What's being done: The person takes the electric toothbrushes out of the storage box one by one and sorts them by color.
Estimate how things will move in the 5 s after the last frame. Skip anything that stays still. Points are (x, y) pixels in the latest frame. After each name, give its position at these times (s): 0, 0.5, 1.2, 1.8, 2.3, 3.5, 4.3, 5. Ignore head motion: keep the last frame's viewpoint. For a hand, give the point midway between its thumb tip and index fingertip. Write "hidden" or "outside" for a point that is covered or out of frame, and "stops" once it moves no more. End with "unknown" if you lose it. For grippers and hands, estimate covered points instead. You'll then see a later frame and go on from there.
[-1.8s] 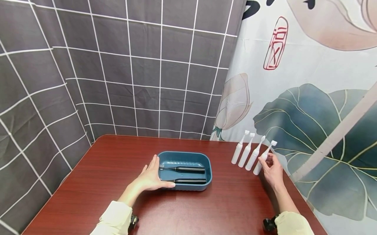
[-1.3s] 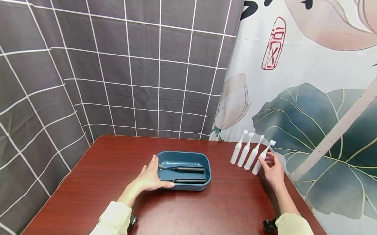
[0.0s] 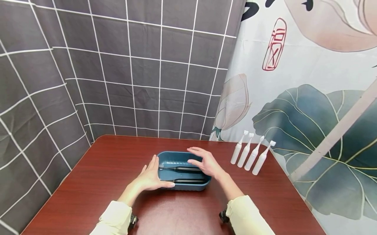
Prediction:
black electric toothbrush: (184, 169) (184, 169) (181, 169) (183, 160) (197, 146) (230, 155) (230, 162) (230, 163)
right hand: (190, 156) (180, 168) (181, 172) (182, 162) (197, 145) (231, 154) (232, 162) (229, 163)

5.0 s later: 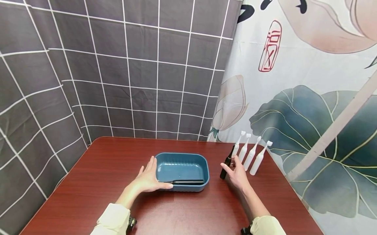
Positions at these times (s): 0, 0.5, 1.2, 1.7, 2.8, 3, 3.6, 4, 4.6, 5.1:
black electric toothbrush: (183, 181) (183, 181) (183, 181) (183, 181) (180, 182) (180, 182) (179, 181) (179, 176) (184, 164) (198, 157)
right hand: (227, 163) (228, 164) (217, 157) (182, 168) (178, 184) (178, 184) (176, 183) (178, 180) (182, 165) (197, 156)

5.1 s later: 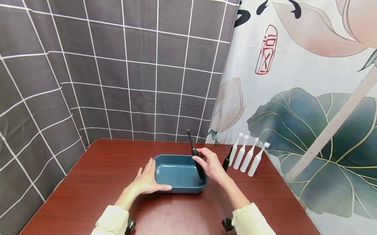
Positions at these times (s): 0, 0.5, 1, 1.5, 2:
black electric toothbrush: (196, 158) (220, 159) (239, 163) (236, 169) (234, 169)
right hand: (195, 157) (222, 159) (242, 163) (238, 168) (237, 169)

